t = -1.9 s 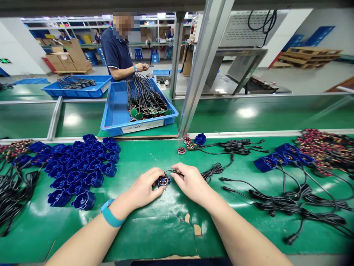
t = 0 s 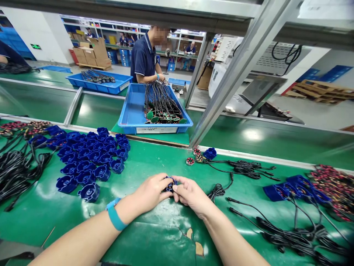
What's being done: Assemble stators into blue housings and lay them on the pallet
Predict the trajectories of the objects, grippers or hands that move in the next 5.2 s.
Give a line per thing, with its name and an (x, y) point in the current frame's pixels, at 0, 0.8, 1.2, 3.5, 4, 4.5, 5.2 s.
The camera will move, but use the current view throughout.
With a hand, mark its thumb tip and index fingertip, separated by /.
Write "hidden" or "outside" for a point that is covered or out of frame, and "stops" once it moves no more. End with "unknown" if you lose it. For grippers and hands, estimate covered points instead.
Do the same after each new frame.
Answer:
blue housing with wired stator: (170, 185) (173, 186) (188, 188) hidden (241, 192) stops
blue plastic housing: (210, 154) (210, 154) (210, 154) (163, 175) (161, 173) (166, 182) (166, 181)
copper-wound stator with cable: (190, 161) (190, 161) (190, 161) (178, 189) (177, 187) (174, 184) (170, 182)
left hand: (172, 194)/(174, 184) (176, 196)/(174, 185) (170, 190)/(167, 164) (168, 190)/(164, 165) (165, 180)/(164, 167) (168, 190)/(174, 178) (168, 187)/(172, 180)
right hand: (172, 186)/(169, 177) (175, 182)/(172, 183) (193, 185)/(190, 188) (171, 195)/(172, 188) (175, 190)/(175, 183) (171, 189)/(173, 180) (184, 185)/(183, 183)

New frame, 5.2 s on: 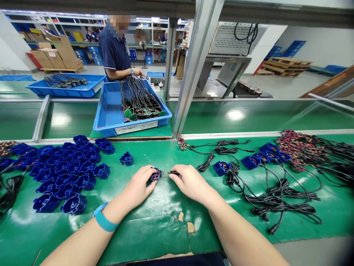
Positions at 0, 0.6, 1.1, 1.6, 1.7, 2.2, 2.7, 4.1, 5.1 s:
blue plastic housing: (155, 175) (155, 176) (156, 180) (157, 178) (157, 179) (157, 178) (159, 180) (159, 176) (218, 158)
copper-wound stator with cable: (156, 176) (155, 176) (157, 180) (158, 179) (157, 180) (157, 179) (159, 181) (159, 177) (219, 157)
blue plastic housing: (127, 159) (127, 159) (127, 159) (127, 159) (127, 159) (127, 159) (127, 159) (127, 159) (142, 161)
left hand: (155, 180)/(158, 173) (156, 182)/(156, 176) (154, 187)/(161, 179) (160, 185)/(160, 177) (160, 184)/(160, 178) (160, 186)/(159, 179) (161, 189)/(157, 181) (160, 184)/(160, 172) (144, 169)/(145, 158)
right hand: (169, 175)/(168, 173) (168, 177)/(167, 180) (166, 173)/(165, 168) (161, 177)/(160, 171) (160, 177)/(160, 170) (157, 179)/(158, 170) (155, 181)/(157, 175) (159, 185)/(160, 174) (218, 161)/(221, 162)

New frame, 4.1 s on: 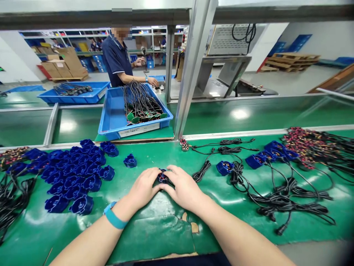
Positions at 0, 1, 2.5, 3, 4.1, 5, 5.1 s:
blue plastic housing: (163, 177) (222, 160) (211, 170) stops
copper-wound stator with cable: (163, 178) (223, 159) (212, 169) stops
blue plastic housing: (130, 161) (146, 163) (154, 172) (154, 176) stops
copper-wound stator with cable: (185, 147) (185, 147) (219, 127) (159, 175) (157, 175) stops
left hand: (163, 185)/(163, 173) (148, 170)/(149, 160) (155, 178)/(155, 163) (156, 182)/(158, 171) (157, 181)/(159, 172) stops
right hand: (162, 185)/(164, 175) (221, 162)/(225, 163) (209, 139)/(214, 127) (158, 180)/(156, 173) (165, 179)/(167, 184) (164, 183)/(167, 187) (164, 179)/(167, 187)

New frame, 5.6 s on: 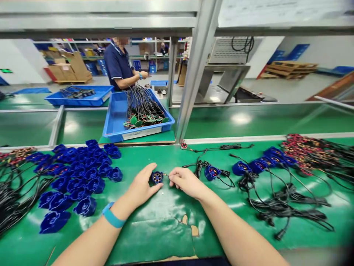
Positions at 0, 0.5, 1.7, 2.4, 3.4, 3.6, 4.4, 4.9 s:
blue plastic housing: (157, 177) (162, 183) (161, 181) (161, 182) (164, 179) (165, 180) (169, 173) (190, 170)
copper-wound stator with cable: (158, 177) (163, 182) (161, 181) (160, 182) (165, 179) (166, 180) (170, 173) (191, 170)
left hand: (160, 185)/(157, 168) (163, 188)/(166, 179) (166, 188)/(165, 181) (166, 190)/(163, 181) (166, 188)/(165, 178) (164, 185)/(166, 176) (167, 177)/(168, 168) (192, 175)/(192, 167)
right hand: (169, 178)/(169, 180) (171, 176)/(171, 173) (162, 179)/(164, 171) (160, 182)/(164, 178) (170, 183)/(172, 173) (180, 195)/(182, 173) (199, 196)/(203, 189) (222, 191)/(225, 194)

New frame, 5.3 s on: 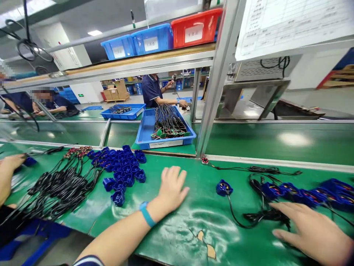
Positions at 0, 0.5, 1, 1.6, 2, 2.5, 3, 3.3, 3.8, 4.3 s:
blue plastic housing: hidden (173, 179) (175, 183) (174, 179) (178, 184) (178, 186) (179, 185) (177, 183) stops
copper-wound stator with cable: (205, 160) (205, 164) (194, 185) (187, 181) (181, 184) (180, 186) (180, 186) (178, 184) stops
left hand: (187, 189)/(186, 171) (173, 190)/(177, 175) (178, 190)/(175, 179) (175, 185)/(174, 173) (179, 191)/(181, 179) (179, 192)/(181, 180) (179, 191)/(183, 183) (177, 187)/(180, 182) (175, 188)/(178, 179) (177, 192)/(177, 179)
right hand: (276, 223)/(271, 209) (204, 168)/(208, 171) (192, 190)/(195, 187) (185, 185)/(186, 180) (181, 189)/(179, 182) (181, 189)/(179, 182) (181, 189)/(184, 178) (190, 187)/(189, 184) (185, 192)/(184, 188) (182, 196)/(182, 196)

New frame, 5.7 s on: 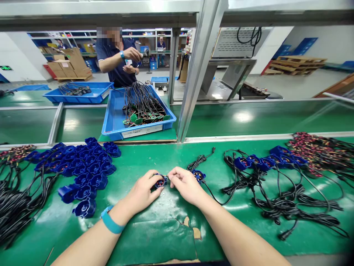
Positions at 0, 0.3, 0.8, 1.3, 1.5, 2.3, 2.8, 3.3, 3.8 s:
blue plastic housing: (160, 183) (162, 181) (162, 183) (162, 184) (161, 184) (163, 182) (163, 179) (161, 179) (145, 169)
copper-wound stator with cable: (160, 183) (162, 182) (162, 184) (162, 184) (161, 185) (163, 183) (163, 179) (161, 180) (146, 169)
left hand: (162, 188)/(164, 181) (166, 191)/(164, 178) (164, 189)/(164, 183) (166, 190)/(164, 183) (167, 190)/(163, 183) (167, 189)/(165, 178) (166, 188)/(162, 176) (164, 188)/(163, 176) (156, 172)/(144, 164)
right hand: (169, 177)/(168, 180) (166, 177)/(168, 173) (162, 181)/(163, 172) (162, 184)/(162, 179) (161, 183)/(164, 179) (167, 178)/(167, 180) (163, 181)/(167, 174) (157, 188)/(164, 178) (184, 175)/(193, 172)

